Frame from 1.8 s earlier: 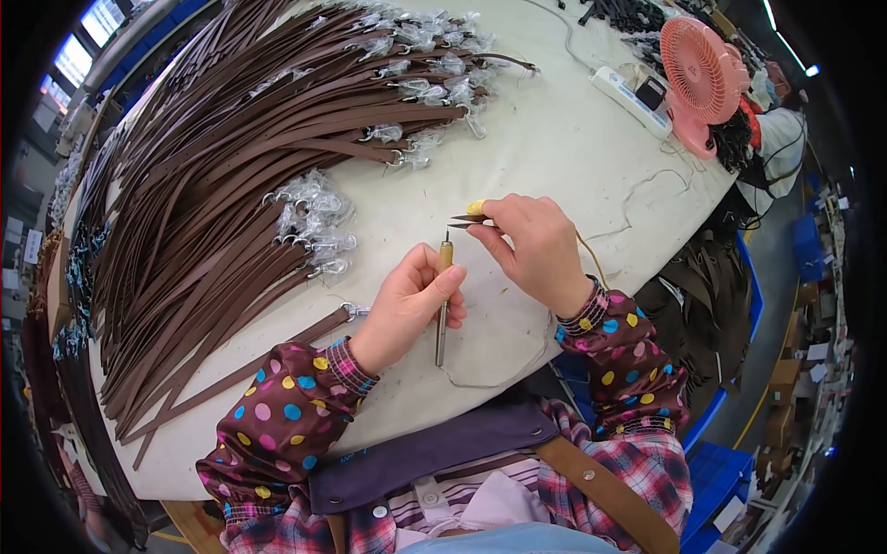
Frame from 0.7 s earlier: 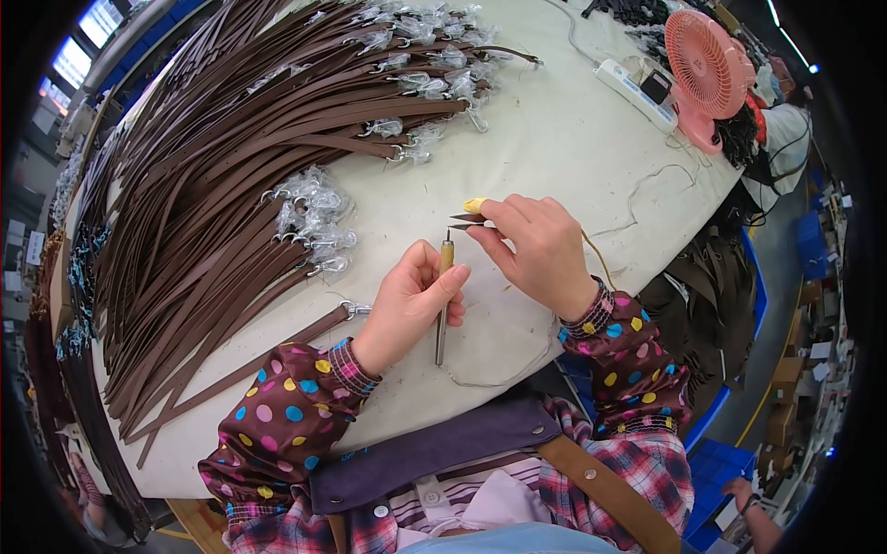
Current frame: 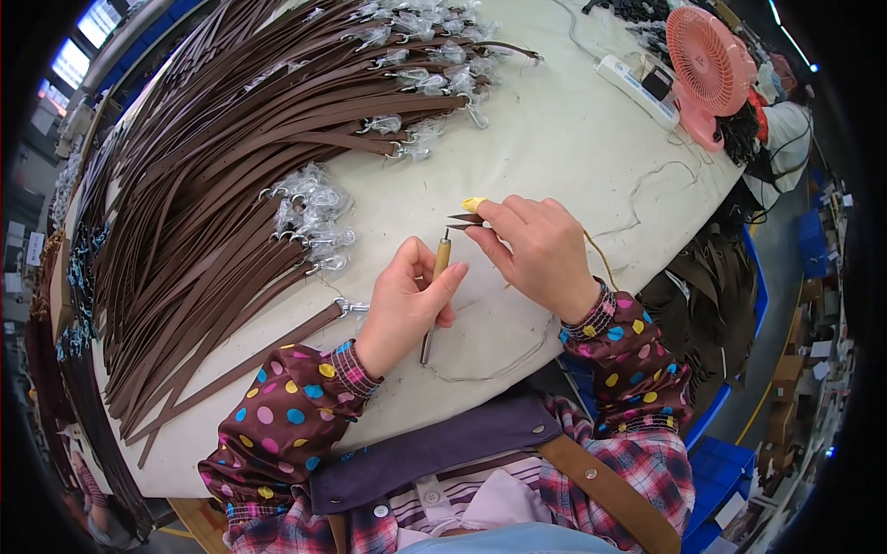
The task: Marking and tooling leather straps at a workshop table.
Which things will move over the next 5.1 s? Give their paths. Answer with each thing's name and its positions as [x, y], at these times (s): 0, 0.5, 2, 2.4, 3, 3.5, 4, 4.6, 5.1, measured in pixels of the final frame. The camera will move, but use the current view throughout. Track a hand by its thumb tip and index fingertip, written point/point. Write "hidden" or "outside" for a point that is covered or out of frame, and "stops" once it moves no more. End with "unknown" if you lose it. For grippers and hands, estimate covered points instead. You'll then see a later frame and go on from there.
corded heating pen with wooden grip: [437, 296] [436, 297] [435, 293] [435, 289] [438, 289] [419, 288] [427, 291] stops
pink thread snips: [478, 222] [478, 221] [484, 219] [493, 212] [492, 212] [504, 209] [500, 213] [517, 203] [502, 213]
left hand: [462, 267]/[435, 274] [461, 266]/[434, 274] [452, 263]/[439, 272] [445, 255]/[449, 268] [433, 247]/[461, 263] [409, 233]/[440, 253] [417, 238]/[445, 260] [419, 239]/[446, 260] [428, 240]/[449, 259]
right hand: [475, 231]/[480, 208] [475, 231]/[480, 210] [472, 228]/[478, 206] [479, 222]/[481, 201] [472, 222]/[477, 201] [474, 216]/[481, 201] [466, 221]/[474, 205] [483, 213]/[491, 196] [474, 220]/[479, 204]

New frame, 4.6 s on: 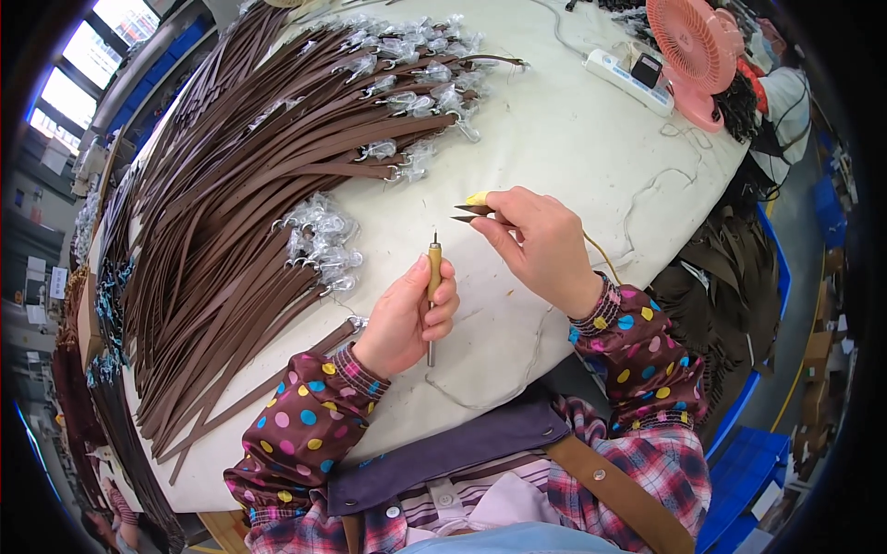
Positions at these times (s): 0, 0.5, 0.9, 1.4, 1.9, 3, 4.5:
corded heating pen with wooden grip: [434, 301] [435, 299] [437, 300] [426, 281] [239, 176] [386, 242] [395, 273]
pink thread snips: [484, 215] [472, 224] [474, 225] [708, 176] [671, 189] [664, 176] [664, 176]
left hand: [419, 254]/[447, 272] [427, 254]/[450, 271] [432, 255]/[452, 270] [412, 238]/[437, 240] [182, 177]/[199, 131] [343, 272]/[359, 233] [346, 327]/[338, 331]
right hand: [475, 224]/[481, 207] [469, 232]/[471, 216] [469, 232]/[472, 216] [705, 179]/[707, 168] [666, 191]/[666, 186] [358, 247]/[331, 214] [364, 317]/[367, 299]

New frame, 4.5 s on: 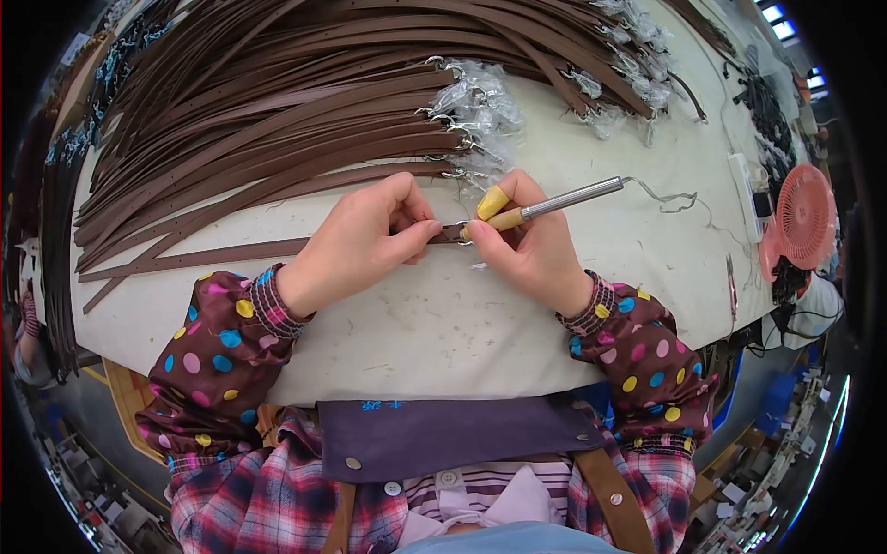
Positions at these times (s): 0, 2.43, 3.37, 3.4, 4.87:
left hand: [435, 227]/[418, 226] [434, 226]/[420, 223] [434, 226]/[420, 222] [434, 226]/[420, 222] [435, 207]/[419, 212]

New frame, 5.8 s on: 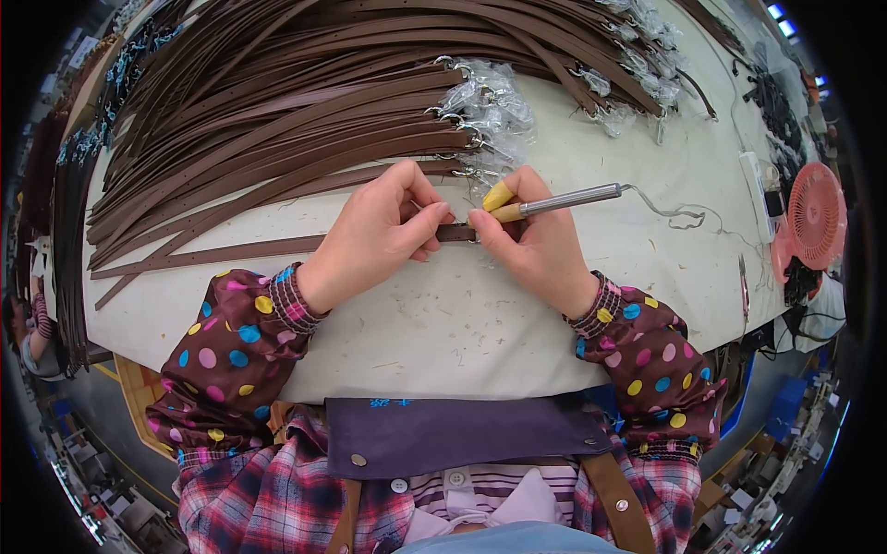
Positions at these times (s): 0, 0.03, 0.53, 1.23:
corded heating pen with wooden grip: [541, 206] [541, 207] [540, 206] [587, 242]
left hand: [443, 206]/[429, 210] [443, 206]/[429, 210] [443, 206]/[427, 208] [422, 264]/[415, 250]
right hand: [469, 217]/[496, 207] [470, 217]/[496, 208] [469, 218]/[495, 206] [510, 243]/[531, 232]

